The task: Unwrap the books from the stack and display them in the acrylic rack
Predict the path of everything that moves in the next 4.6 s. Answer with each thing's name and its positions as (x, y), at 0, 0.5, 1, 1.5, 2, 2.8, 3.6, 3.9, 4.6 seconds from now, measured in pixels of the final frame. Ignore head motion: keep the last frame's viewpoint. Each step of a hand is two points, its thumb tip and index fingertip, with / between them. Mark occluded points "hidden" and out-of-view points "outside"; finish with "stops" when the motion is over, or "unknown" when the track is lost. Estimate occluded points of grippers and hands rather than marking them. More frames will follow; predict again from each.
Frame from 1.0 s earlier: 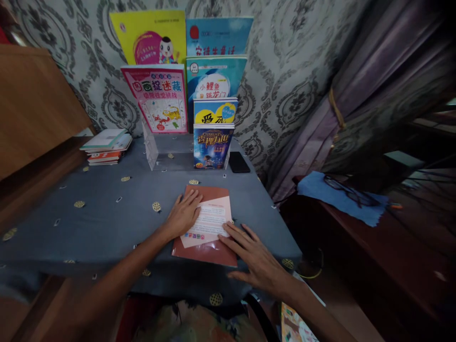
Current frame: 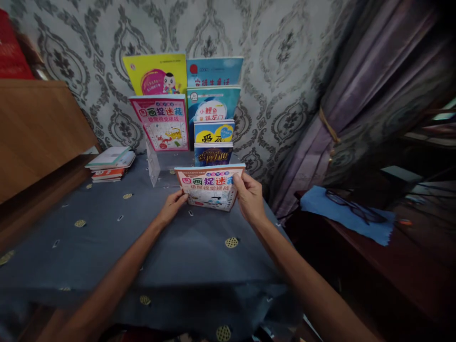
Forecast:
orange-bordered children's picture book: (210, 188) (207, 190) (201, 216) (200, 221) stops
left hand: (189, 194)/(195, 191) (184, 188)/(194, 189) (180, 190)/(181, 191) (173, 194)/(178, 191) (179, 198)/(182, 196) (180, 197)/(183, 196) (203, 199)/(210, 197) (205, 196)/(211, 193) (212, 211)/(219, 210)
right hand: (233, 175)/(223, 176) (226, 184)/(220, 188) (211, 202)/(213, 194) (215, 209)/(215, 199) (182, 214)/(178, 203) (216, 198)/(209, 194) (220, 198)/(210, 190) stops

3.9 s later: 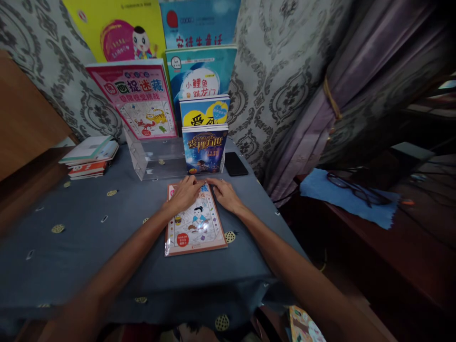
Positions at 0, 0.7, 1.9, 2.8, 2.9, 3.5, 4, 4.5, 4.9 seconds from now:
left hand: (199, 188)/(205, 184) (206, 204)/(214, 202) (206, 214)/(213, 210) (166, 190)/(173, 186) stops
right hand: (214, 188)/(204, 180) (215, 188)/(205, 180) (211, 191)/(204, 181) (207, 192)/(201, 188) (198, 195)/(193, 194) (170, 237)/(161, 235) (178, 264)/(166, 250) (218, 257)/(209, 242) (205, 215)/(201, 206)

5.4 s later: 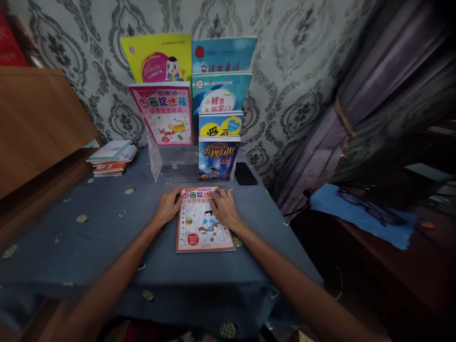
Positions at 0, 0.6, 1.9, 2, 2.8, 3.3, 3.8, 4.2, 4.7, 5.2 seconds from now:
orange-bordered children's picture book: (204, 218) (207, 222) (196, 207) (195, 206) (191, 207) (184, 220) (182, 224) (178, 222) (178, 222) (175, 219)
left hand: (182, 196)/(186, 190) (189, 196)/(188, 195) (175, 182)/(187, 185) (175, 183)/(188, 184) (170, 179)/(187, 184) (175, 185)/(181, 193) (194, 204)/(191, 191) (205, 225)/(203, 201) (201, 219)/(201, 198) (199, 209)/(199, 206)

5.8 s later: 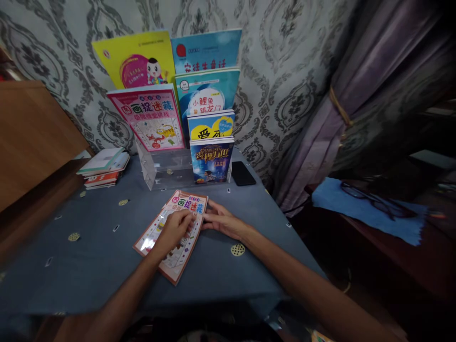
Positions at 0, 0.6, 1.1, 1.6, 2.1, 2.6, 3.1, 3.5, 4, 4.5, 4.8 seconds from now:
orange-bordered children's picture book: (175, 233) (178, 231) (179, 202) (179, 196) (182, 191) (180, 188) (178, 193) (177, 192) (180, 187) (175, 194) (167, 224)
left hand: (194, 215)/(195, 223) (170, 199)/(170, 200) (155, 175)/(162, 180) (157, 185)/(168, 185) (169, 191)/(171, 183) (163, 188)/(169, 182) (161, 186)/(166, 182) (160, 187)/(165, 182) (168, 190)/(167, 182) (158, 184)/(163, 183) (166, 204)/(159, 208)
right hand: (201, 217)/(194, 200) (201, 208)/(197, 203) (193, 201)/(190, 199) (194, 198)/(192, 198) (194, 200)/(195, 198) (191, 199)/(194, 194) (190, 197)/(189, 197) (192, 195)/(190, 198) (197, 191)/(193, 192) (191, 199)/(186, 203) (194, 196)/(194, 196)

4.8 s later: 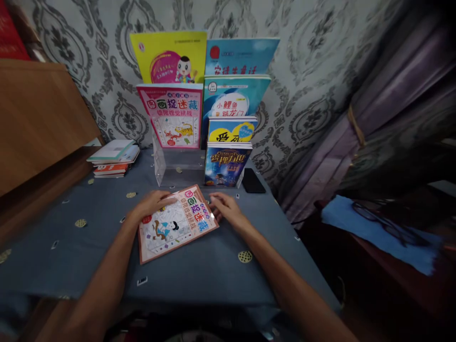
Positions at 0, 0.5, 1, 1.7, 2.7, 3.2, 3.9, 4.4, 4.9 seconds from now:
orange-bordered children's picture book: (177, 222) (175, 220) (174, 221) (175, 219) (191, 219) (194, 221) stops
left hand: (177, 202)/(169, 205) (194, 218)/(193, 214) (203, 234)/(200, 229) (203, 232)/(202, 233) (180, 235)/(175, 229) (182, 263)/(180, 239) (179, 252)/(180, 256) (178, 263)/(179, 266) (163, 288)/(182, 264)
right hand: (208, 198)/(206, 198) (204, 213)/(201, 212) (206, 210)/(203, 211) (208, 212)/(205, 217) (221, 204)/(217, 203) (203, 221)/(199, 221) (192, 240)/(186, 243) (192, 242)/(187, 245) (187, 275)/(184, 278)

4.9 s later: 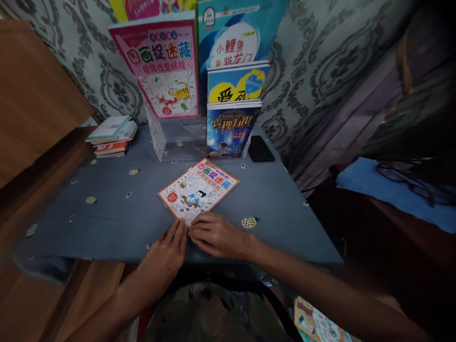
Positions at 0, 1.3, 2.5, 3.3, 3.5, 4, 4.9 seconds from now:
left hand: (171, 251)/(188, 230) (186, 197)/(181, 196) (225, 177)/(217, 172) (227, 207)/(226, 181) (229, 218)/(228, 184) (208, 193)/(208, 177) (192, 175)/(189, 165)
right hand: (192, 240)/(189, 242) (210, 238)/(211, 240) (225, 219)/(222, 220) (232, 202)/(227, 209) (242, 194)/(233, 196) (216, 193)/(211, 185) (206, 173)/(206, 164)

